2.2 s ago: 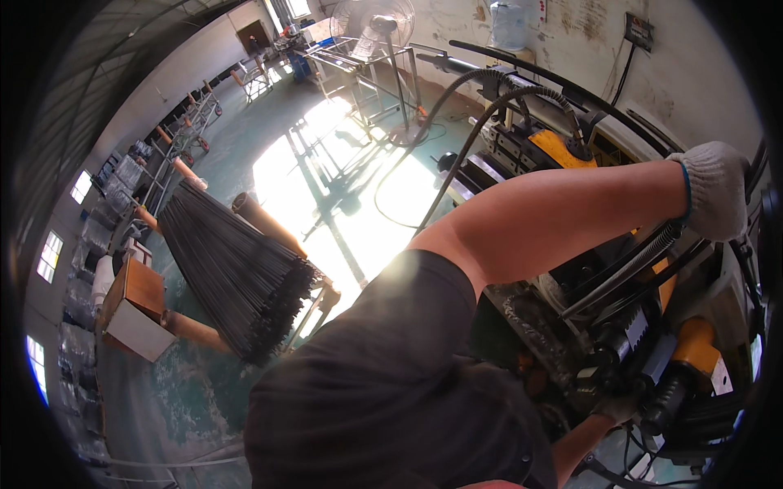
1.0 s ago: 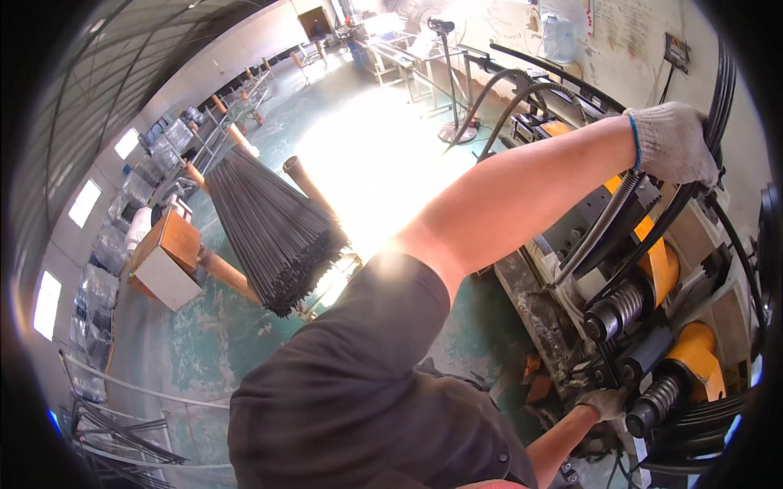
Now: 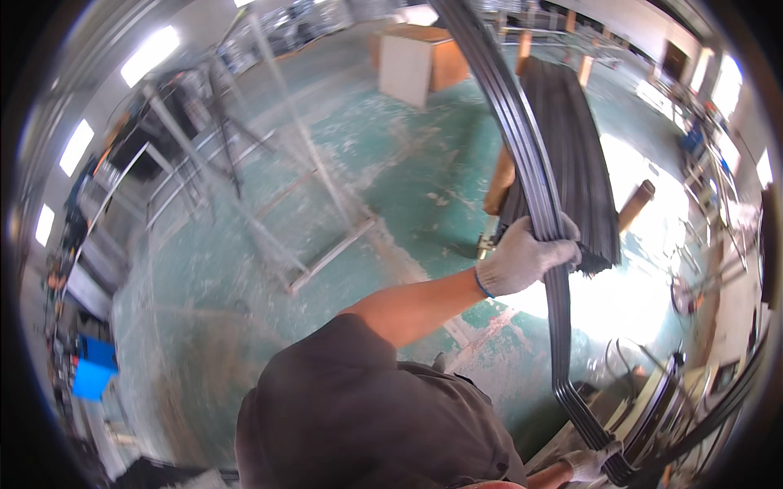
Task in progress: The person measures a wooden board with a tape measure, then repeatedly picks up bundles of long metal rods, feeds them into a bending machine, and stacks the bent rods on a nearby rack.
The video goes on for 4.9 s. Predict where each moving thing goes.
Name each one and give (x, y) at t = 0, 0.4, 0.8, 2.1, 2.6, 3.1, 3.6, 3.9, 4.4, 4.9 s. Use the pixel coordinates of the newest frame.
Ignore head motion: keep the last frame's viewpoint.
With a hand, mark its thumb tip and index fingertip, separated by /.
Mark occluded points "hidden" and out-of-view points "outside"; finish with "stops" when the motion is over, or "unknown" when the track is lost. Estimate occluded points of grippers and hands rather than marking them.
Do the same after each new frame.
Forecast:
bundle of bent black metal rods: (558, 293) (422, 223) (355, 168) (206, 115) hidden hidden hidden hidden hidden hidden
left hand: (577, 251)/(579, 239) (384, 174)/(382, 168) (314, 131)/(316, 129) (202, 132)/(210, 125) (328, 176)/(333, 182) (456, 231)/(458, 236) (518, 228)/(520, 230) (523, 214)/(523, 216) (522, 219)/(521, 221) (537, 213)/(537, 215)
right hand: (621, 443)/(620, 440) (603, 271)/(602, 274) (523, 164)/(534, 168) (215, 89)/(218, 79) (369, 214)/(381, 213) (481, 301)/(493, 306) (578, 263)/(588, 263) (607, 249)/(620, 250) (595, 251)/(601, 257) (594, 240)/(593, 248)

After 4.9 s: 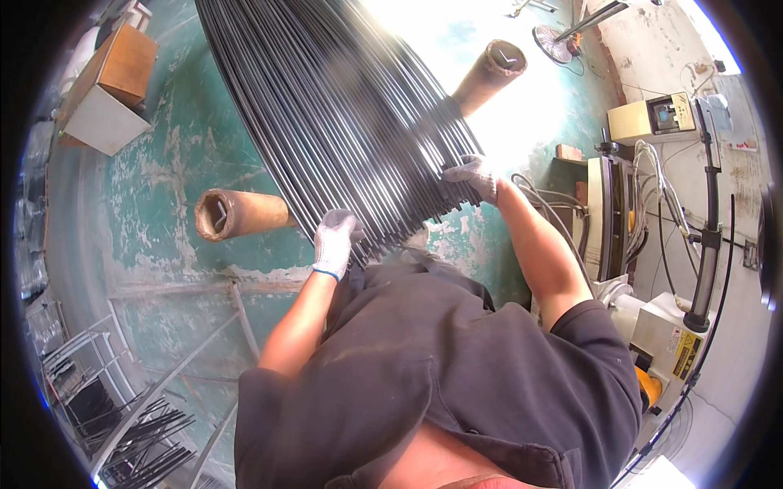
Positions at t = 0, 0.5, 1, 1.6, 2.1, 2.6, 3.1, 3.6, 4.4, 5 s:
bundle of straight black metal rods: (410, 110) (399, 116) (414, 141) (459, 227) (484, 286) (498, 328) (444, 313) (395, 267) (465, 313) (565, 400)
left hand: (351, 217)/(353, 214) (362, 210)/(364, 207) (409, 116)/(407, 125) (476, 198)/(478, 205) (519, 302)/(522, 309) (524, 323)/(528, 318) (438, 276)/(445, 276) (415, 277)/(418, 273) (477, 277)/(486, 272) (605, 342)/(615, 332)
right hand: (448, 171)/(450, 168) (441, 165)/(428, 177) (463, 283)/(477, 277) (470, 401)/(479, 405) (494, 427)/(500, 425) (494, 419)/(505, 420) (515, 417)/(513, 421) (457, 312)/(480, 293) (505, 423)/(520, 424) (546, 440)/(549, 436)

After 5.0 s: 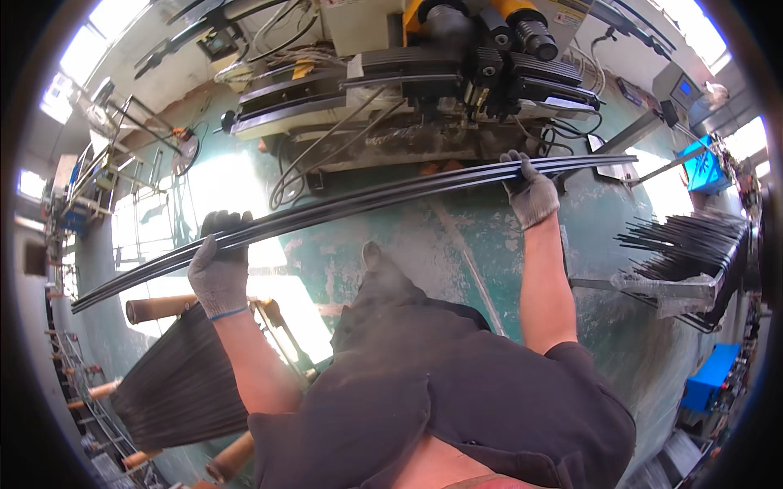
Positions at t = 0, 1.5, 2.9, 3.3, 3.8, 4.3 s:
bundle of straight black metal rods: (373, 198) (408, 101) (399, 106) (357, 100) (340, 105) (377, 106)
left hand: (207, 240)/(211, 214) (273, 90)/(276, 85) (293, 76)/(303, 73) (242, 88)/(246, 88) (173, 135)/(180, 129) (160, 137)/(173, 133)
right hand: (526, 161)/(521, 155) (507, 62)/(501, 65) (486, 141)/(484, 143) (480, 162)/(477, 169) (461, 208)/(460, 216) (453, 198)/(452, 208)

